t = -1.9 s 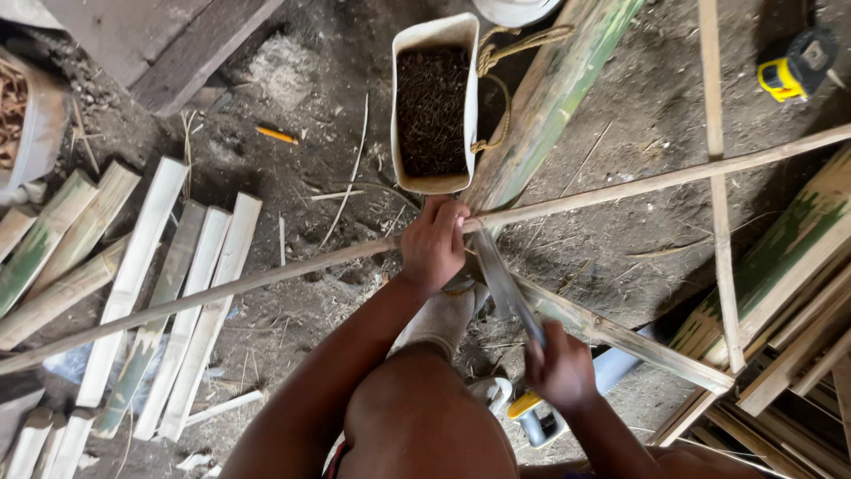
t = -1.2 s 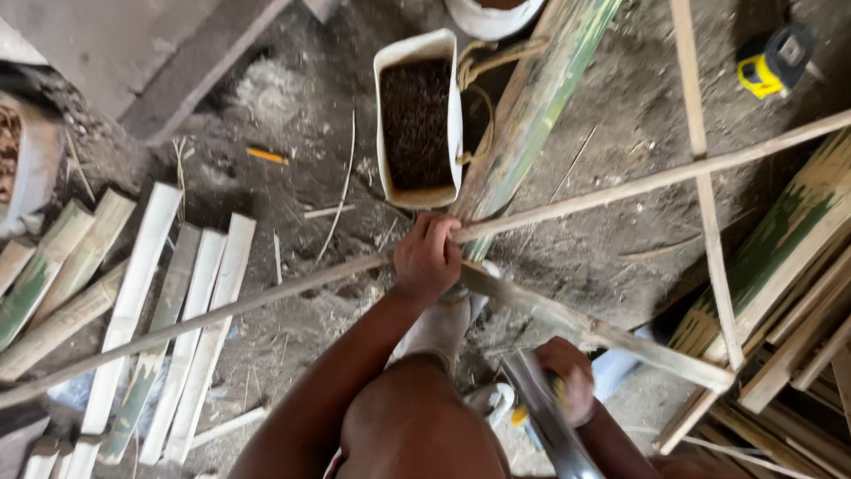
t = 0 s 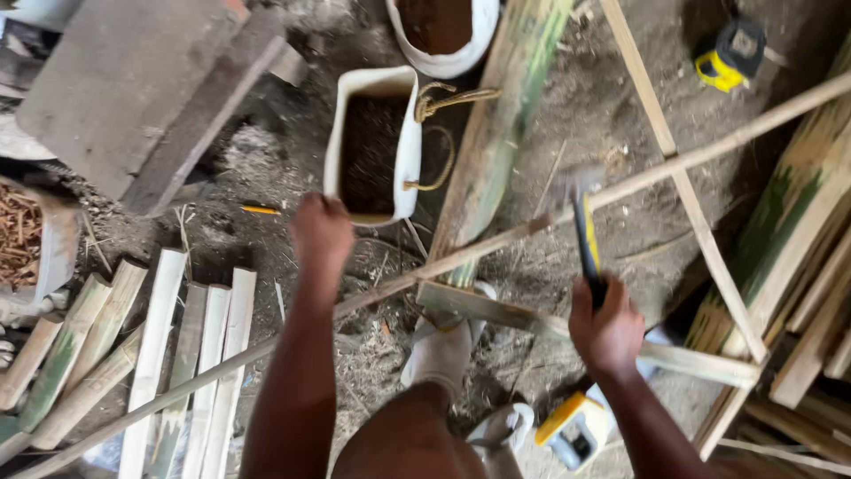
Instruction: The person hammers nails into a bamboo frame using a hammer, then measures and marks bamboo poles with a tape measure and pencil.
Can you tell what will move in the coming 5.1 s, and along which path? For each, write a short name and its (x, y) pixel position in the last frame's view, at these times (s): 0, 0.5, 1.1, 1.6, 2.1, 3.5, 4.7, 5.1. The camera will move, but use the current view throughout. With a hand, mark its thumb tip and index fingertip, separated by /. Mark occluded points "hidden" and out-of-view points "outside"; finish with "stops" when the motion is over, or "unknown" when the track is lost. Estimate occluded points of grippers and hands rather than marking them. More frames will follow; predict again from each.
claw hammer with yellow and black handle: (585, 229) (527, 201) stops
hand saw with yellow handle: (589, 410) (589, 410) (617, 418) (606, 466) outside (424, 322) (434, 304) (438, 297)
left hand: (333, 201)/(333, 212) (455, 278)/(460, 258) (416, 293)/(400, 304) (417, 282)/(398, 286) (417, 282)/(406, 294) (423, 293)/(416, 301) (421, 293)/(417, 301) (422, 284)/(412, 299)
right hand: (576, 289)/(597, 278) (678, 371)/(673, 366) (538, 450)/(572, 446) outside outside (375, 434)/(395, 441) (392, 426)/(403, 423) (393, 417)/(411, 412)

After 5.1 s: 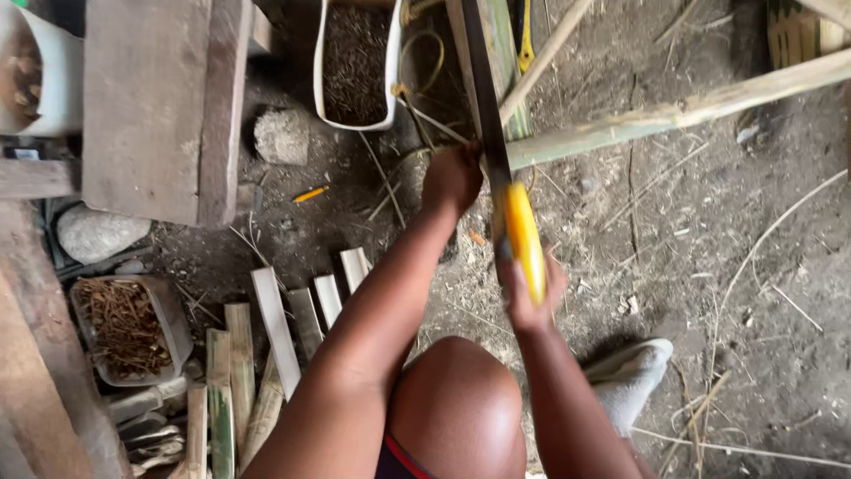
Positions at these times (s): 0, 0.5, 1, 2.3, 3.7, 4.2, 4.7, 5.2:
hand saw with yellow handle: (497, 160) (493, 141) (503, 203) (465, 216) stops
long thin bamboo strip: hidden hidden hidden (402, 270) (414, 14) stops
left hand: (476, 142)/(475, 170) (475, 145)/(477, 163) (476, 133)/(474, 166) (400, 321)/(374, 290) (410, 185)/(400, 167) (680, 44)/(654, 36) outside outside
right hand: (523, 285)/(537, 276) (515, 282)/(547, 264) (528, 317)/(543, 293) (498, 58)/(485, 75) (496, 257)/(494, 247) (765, 42)/(747, 27) (674, 23)/(662, 26) (594, 39)/(590, 40)

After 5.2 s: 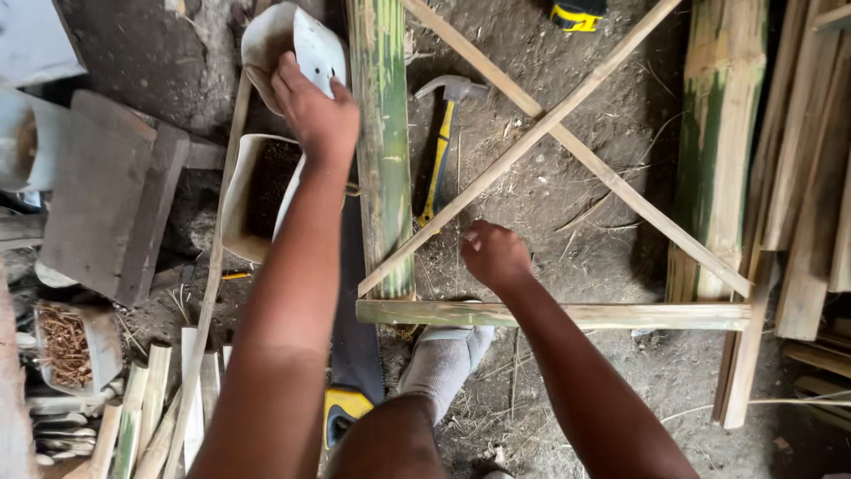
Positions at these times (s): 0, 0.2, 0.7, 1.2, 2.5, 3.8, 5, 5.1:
claw hammer with yellow and black handle: (443, 140) (446, 134) (490, 161) (538, 253) (729, 404) (806, 466) (761, 457) (727, 365)
round white plastic nail container: (293, 56) (298, 61) (304, 80) (291, 62) (574, 224) stops
left hand: (334, 86)/(288, 59) (326, 84)/(277, 57) (280, 177)/(276, 171) (337, 77)/(321, 72) (600, 225)/(591, 220) (750, 328)/(765, 330) (557, 223)/(561, 215) (556, 225)/(559, 221)
right hand: (468, 239)/(472, 233) (427, 224)/(449, 204) (512, 248)/(539, 210) (554, 316)/(569, 323) (699, 425)/(673, 429) outside/(725, 460) (723, 455)/(709, 441) (698, 410)/(676, 407)

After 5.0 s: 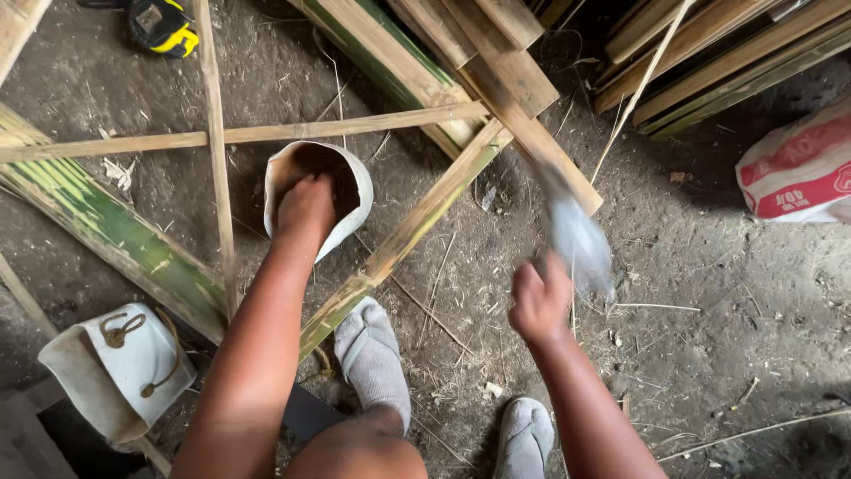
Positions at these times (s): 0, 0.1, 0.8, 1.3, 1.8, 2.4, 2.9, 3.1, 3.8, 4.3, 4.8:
claw hammer with yellow and black handle: (569, 239) (513, 185) (522, 207) (553, 182) (516, 168) (674, 299) (523, 198) (580, 164) (518, 164) (535, 193) (541, 196)
left hand: (327, 194)/(325, 185) (325, 197)/(326, 191) (360, 169)/(362, 159) (477, 135)/(477, 125) (478, 137)/(481, 129) (410, 163)/(400, 143) (335, 169)/(332, 163) (333, 172)/(329, 167) (321, 175)/(313, 176) (372, 176)/(369, 173) (470, 153)/(473, 145)
right hand: (534, 267)/(529, 262) (514, 242)/(510, 251) (526, 249)/(524, 260) (536, 231)/(530, 248) (522, 228)/(529, 245) (552, 280)/(533, 267) (511, 239)/(512, 241) (529, 239)/(522, 241) (513, 222)/(516, 242) (516, 234)/(518, 242) (533, 247)/(528, 269)

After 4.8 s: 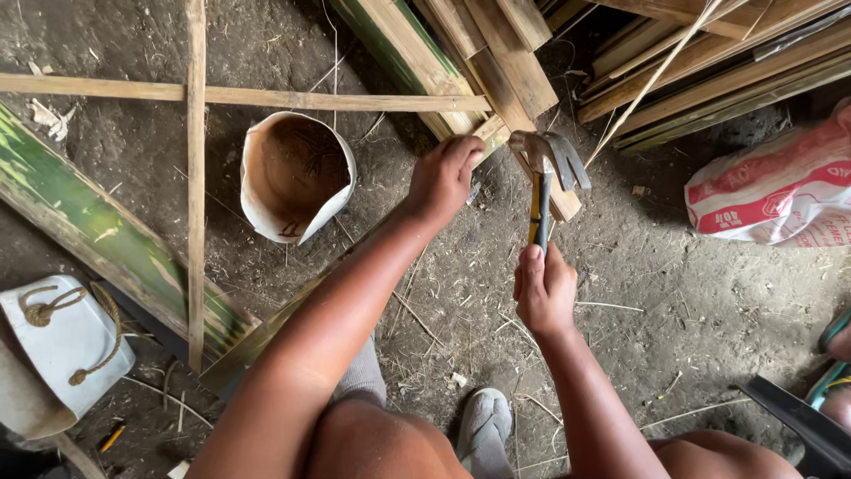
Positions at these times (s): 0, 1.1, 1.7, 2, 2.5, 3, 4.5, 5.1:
claw hammer with yellow and black handle: (541, 197) (609, 243) (504, 206) (569, 259) (492, 205) (276, 377) (278, 376) (297, 408)
left hand: (473, 149)/(478, 142) (459, 139)/(466, 121) (325, 157)/(320, 142) (315, 182)/(305, 166) (253, 217)/(244, 212) (165, 427)/(153, 424) (219, 398)/(196, 385) (218, 405)/(196, 386)
right hand: (532, 244)/(522, 266) (547, 282)/(525, 277) (509, 241)/(502, 253) (525, 265)/(505, 266) (484, 259)/(481, 273) (300, 409)/(322, 392) (316, 406)/(324, 402) (274, 460)/(281, 451)

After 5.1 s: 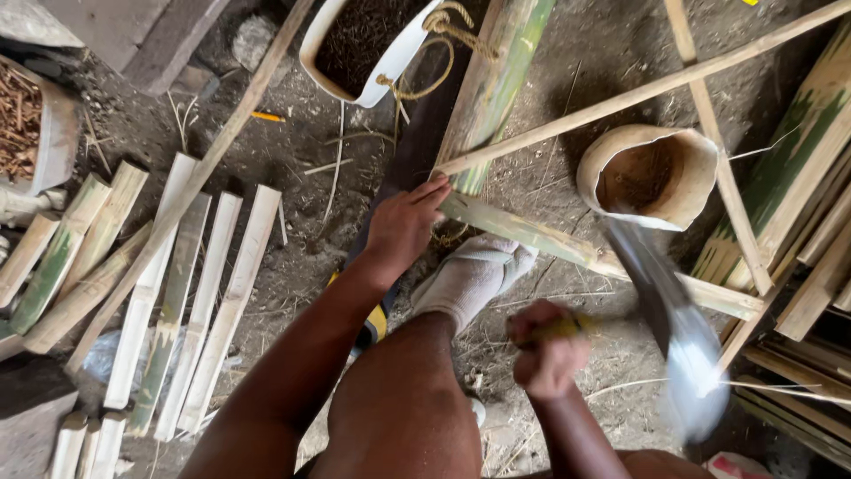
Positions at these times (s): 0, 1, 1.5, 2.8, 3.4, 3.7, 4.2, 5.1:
claw hammer with yellow and black handle: (638, 326) (507, 243) (583, 285) (518, 266) (513, 250) (536, 283) (605, 401) (576, 369)
left hand: (434, 213)/(447, 188) (441, 217)/(449, 189) (656, 196)/(653, 198) (437, 189)/(444, 178) (454, 202)/(459, 195) (453, 203)/(460, 199) (436, 214)/(446, 189) (433, 215)/(445, 191)
right hand: (535, 320)/(524, 316) (511, 277)/(504, 292) (572, 323)/(555, 339) (519, 310)/(511, 321) (514, 299)/(509, 312) (513, 325)/(503, 322) (529, 371)/(510, 356) (518, 339)/(508, 331)

